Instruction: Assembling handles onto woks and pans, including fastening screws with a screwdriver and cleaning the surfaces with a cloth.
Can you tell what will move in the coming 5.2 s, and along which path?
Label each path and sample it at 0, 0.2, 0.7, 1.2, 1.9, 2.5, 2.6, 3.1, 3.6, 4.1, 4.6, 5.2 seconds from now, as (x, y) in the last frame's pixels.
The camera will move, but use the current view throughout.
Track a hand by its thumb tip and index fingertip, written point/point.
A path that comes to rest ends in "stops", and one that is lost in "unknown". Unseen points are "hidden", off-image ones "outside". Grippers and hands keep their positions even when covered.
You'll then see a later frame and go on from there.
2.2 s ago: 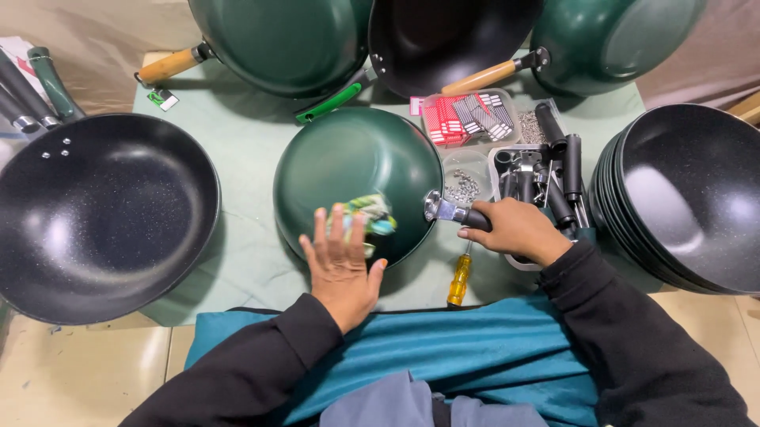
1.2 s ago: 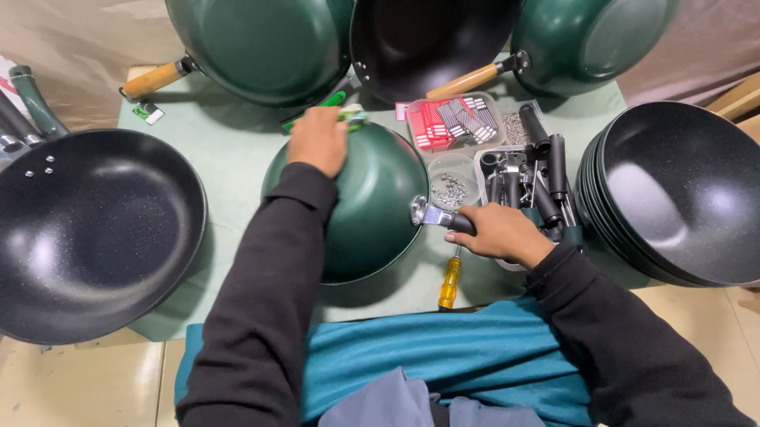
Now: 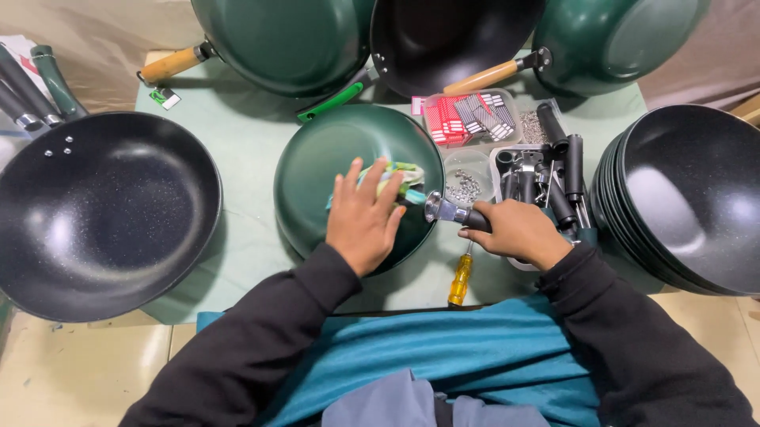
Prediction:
green patterned cloth: (389, 181) (407, 162) (415, 176) (428, 221) (422, 186) (430, 189) (427, 203) (422, 210) (428, 183) (424, 178) (426, 174) (467, 170)
left hand: (402, 207)/(397, 172) (428, 171)/(426, 153) (456, 195)/(453, 190) (422, 257)/(446, 226) (435, 209)/(442, 179) (432, 215)/(451, 192) (422, 236)/(448, 211) (415, 248)/(440, 221) (448, 203)/(450, 202) (440, 196)/(443, 196) (443, 190)/(449, 189) (497, 211)/(486, 192)
right hand: (468, 235)/(479, 220) (466, 235)/(481, 222) (465, 234)/(476, 220) (467, 237)/(475, 217) (475, 236)/(473, 213) (478, 238)/(475, 217) (477, 237)/(475, 218) (479, 236)/(474, 215) (478, 238)/(474, 217) (502, 248)/(508, 230) (531, 200)/(522, 218) (531, 191)/(519, 214)

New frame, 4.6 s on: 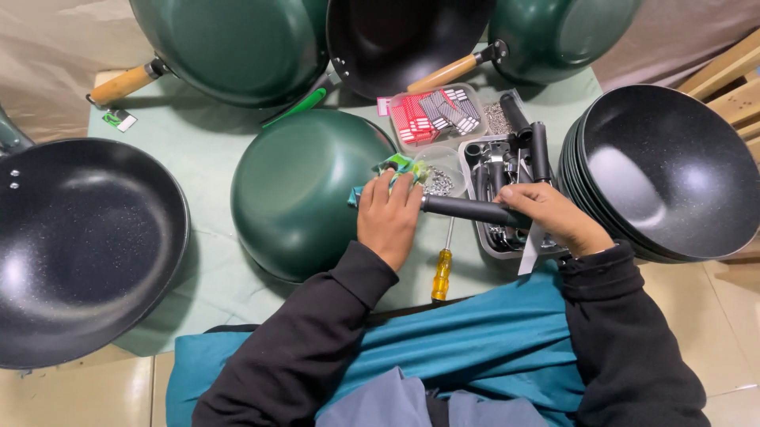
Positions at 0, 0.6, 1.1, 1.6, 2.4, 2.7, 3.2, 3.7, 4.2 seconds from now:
green patterned cloth: (394, 173) (435, 167) (505, 176) (436, 181) (432, 184) (432, 183) (463, 180) (540, 168) (504, 169)
left hand: (413, 188)/(419, 187) (468, 205)/(456, 187) (516, 217)/(540, 189) (447, 203)/(444, 160) (422, 192)/(435, 160) (422, 189)/(435, 158) (469, 206)/(465, 159) (539, 210)/(565, 177) (501, 198)/(514, 160)
right hand: (501, 191)/(495, 209) (500, 182)/(491, 205) (538, 153)/(508, 186) (497, 201)/(501, 186) (551, 198)/(539, 202) (540, 196)/(532, 208) (538, 190)/(535, 201) (549, 182)/(538, 184) (543, 180)/(543, 195)

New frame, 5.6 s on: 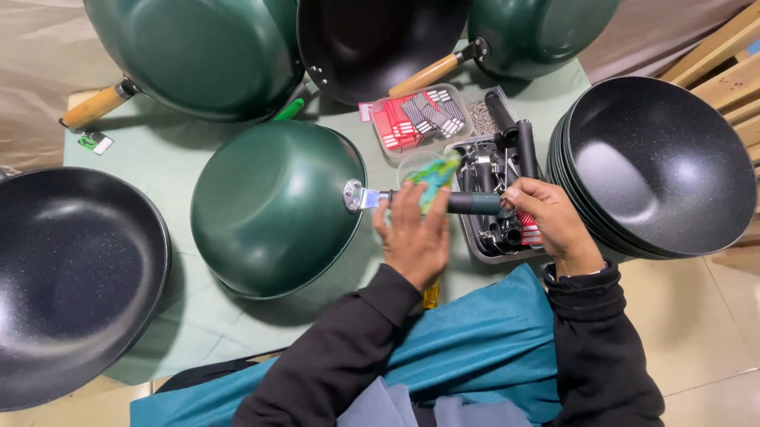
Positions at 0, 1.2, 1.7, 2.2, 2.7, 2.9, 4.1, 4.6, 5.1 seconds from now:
green patterned cloth: (432, 178) (419, 181) (495, 182) (404, 180) (496, 181) (486, 181) (453, 180) (371, 179) (370, 186)
left hand: (445, 217)/(448, 188) (433, 210)/(434, 184) (493, 229)/(509, 199) (411, 218)/(415, 187) (494, 235)/(514, 199) (472, 232)/(496, 199) (450, 221)/(460, 195) (369, 207)/(366, 183) (368, 198)/(364, 193)
right hand: (510, 190)/(510, 205) (508, 188)/(508, 204) (509, 192)/(498, 186) (502, 190)/(501, 208) (504, 193)/(496, 196) (503, 191)/(498, 201) (498, 189)/(497, 205) (498, 188)/(498, 207) (489, 190)/(494, 211)

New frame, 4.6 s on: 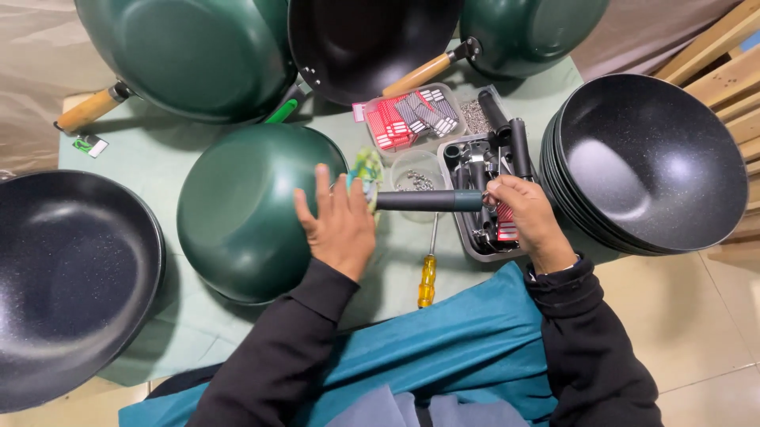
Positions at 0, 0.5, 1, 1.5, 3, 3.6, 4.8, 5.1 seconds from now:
green wok with black handle: (265, 213) (259, 212) (260, 215) (256, 216) (281, 173) (270, 123) (267, 111) (272, 128)
green patterned cloth: (363, 176) (362, 182) (369, 194) (364, 192) (158, 174) (218, 198) (371, 235) (362, 262)
left hand: (362, 203)/(358, 179) (360, 194)/(356, 190) (360, 193)/(363, 198) (354, 199)/(356, 198) (182, 205)/(151, 188) (204, 179)/(212, 187) (376, 230)/(355, 226) (362, 277)/(354, 256)
right hand: (489, 183)/(489, 201) (480, 185)/(485, 206) (424, 220)/(433, 197) (406, 226)/(404, 196) (436, 232)/(443, 221) (430, 233)/(440, 237) (417, 245)/(417, 241) (429, 246)/(426, 240)

